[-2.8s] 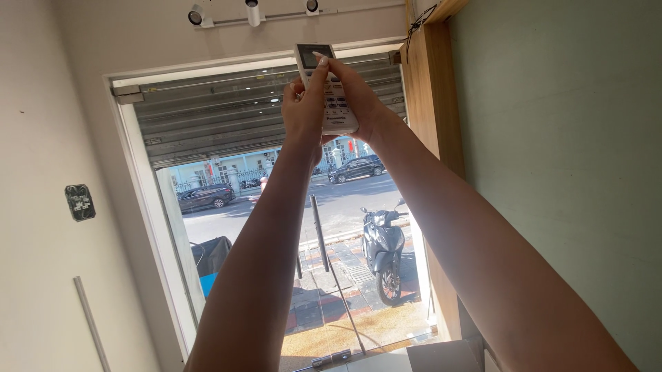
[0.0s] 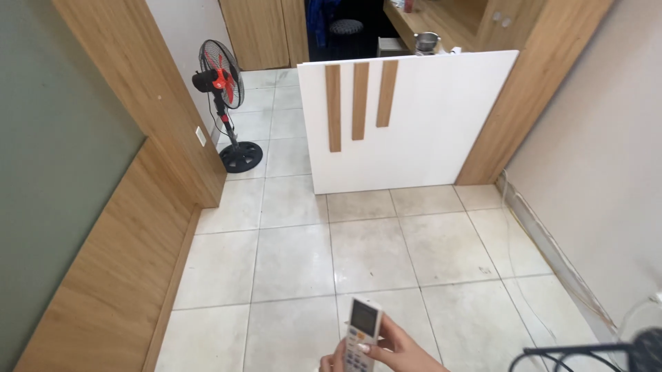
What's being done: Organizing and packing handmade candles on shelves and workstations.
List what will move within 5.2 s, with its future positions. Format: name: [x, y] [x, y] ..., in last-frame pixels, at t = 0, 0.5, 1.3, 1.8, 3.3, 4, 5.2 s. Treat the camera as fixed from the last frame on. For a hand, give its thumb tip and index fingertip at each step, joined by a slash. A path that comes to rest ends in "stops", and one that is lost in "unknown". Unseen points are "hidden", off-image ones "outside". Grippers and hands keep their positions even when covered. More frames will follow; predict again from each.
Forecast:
white remote control: [361, 339] [308, 233] [260, 96] [311, 96] hidden hidden hidden
left hand: [353, 357]/[345, 339] [315, 254]/[292, 235] [259, 114]/[256, 101] [297, 88]/[310, 83] [361, 127]/[366, 129] [415, 158]/[421, 155] [521, 249]/[511, 255]
right hand: [360, 341]/[358, 316] [314, 175]/[319, 150] [265, 85]/[268, 85] [317, 104]/[323, 109] [288, 204]/[290, 213] [372, 227]/[377, 231] [522, 228]/[527, 234]

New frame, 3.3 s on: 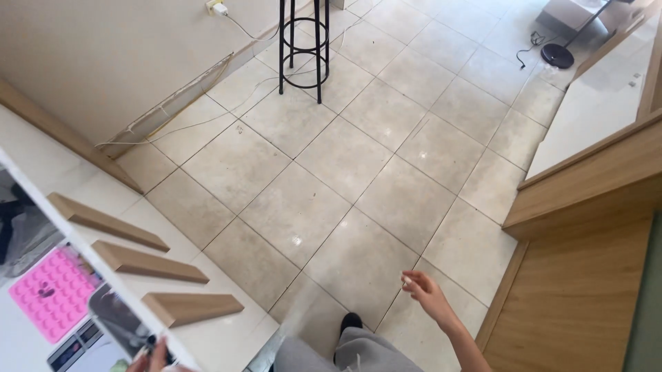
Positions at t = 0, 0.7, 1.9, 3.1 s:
white charger with cable: [220, 9] [220, 9] [220, 9] [70, 40]
left hand: [170, 358]/[164, 347] [208, 172]/[192, 171] [182, 106]/[190, 118] [120, 109]/[142, 125]
right hand: [408, 279]/[404, 275] [332, 169]/[326, 169] [190, 71]/[191, 69] [228, 52]/[250, 48]

